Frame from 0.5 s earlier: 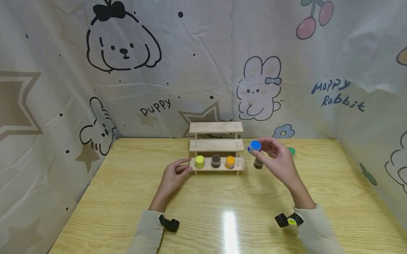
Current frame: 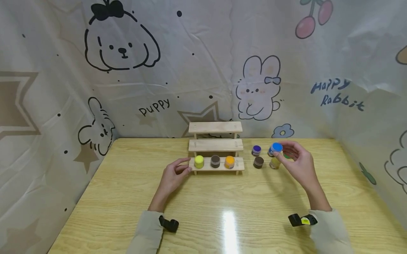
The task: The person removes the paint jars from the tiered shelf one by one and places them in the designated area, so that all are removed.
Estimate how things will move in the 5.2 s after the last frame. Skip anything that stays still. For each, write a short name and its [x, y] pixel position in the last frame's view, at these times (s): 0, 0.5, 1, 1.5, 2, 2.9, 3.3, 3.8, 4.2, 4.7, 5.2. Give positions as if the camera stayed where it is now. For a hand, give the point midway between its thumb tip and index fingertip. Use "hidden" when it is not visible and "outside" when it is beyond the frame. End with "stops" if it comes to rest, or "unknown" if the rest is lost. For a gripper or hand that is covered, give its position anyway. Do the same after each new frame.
blue-lidded paint jar: [276, 149] [294, 152] [295, 161] [292, 164] stops
orange paint jar: [230, 162] [230, 162] [230, 162] [230, 162] [230, 162] [230, 162] [230, 162] [230, 162] [230, 161] [233, 161] [242, 165]
right hand: [275, 148] [291, 151] [292, 159] [290, 162] [294, 157] [272, 150] [253, 154] [235, 158] [228, 160] [230, 160] [239, 163]

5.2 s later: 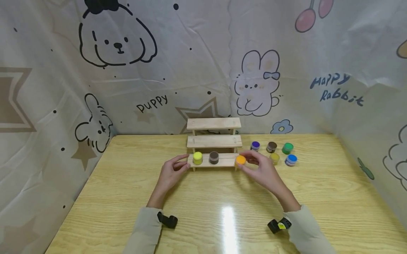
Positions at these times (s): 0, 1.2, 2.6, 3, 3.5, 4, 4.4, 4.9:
orange paint jar: [240, 162] [259, 170] stops
right hand: [238, 159] [258, 167] [252, 162] [238, 158] [222, 155] [214, 155] [212, 156] [219, 155]

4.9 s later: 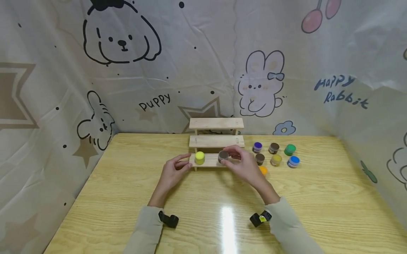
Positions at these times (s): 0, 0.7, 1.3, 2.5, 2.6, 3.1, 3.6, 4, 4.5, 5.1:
dark brown paint jar: [223, 157] [253, 162] [273, 163] [279, 173] stops
right hand: [222, 155] [251, 160] [270, 162] [276, 171] [277, 171] [278, 164] [258, 162] [237, 155] [217, 151] [203, 155]

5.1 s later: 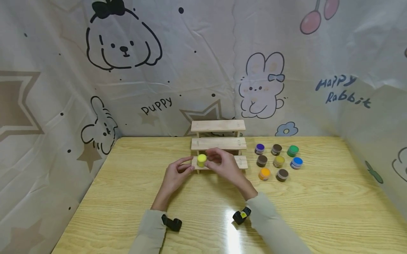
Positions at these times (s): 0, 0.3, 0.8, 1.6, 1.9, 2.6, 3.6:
bright yellow paint jar: [202, 160] [201, 160] [206, 160] [238, 161] [254, 166] [287, 165] [301, 175]
right hand: [204, 157] [201, 158] [205, 159] [236, 160] [251, 164] [285, 163] [298, 174]

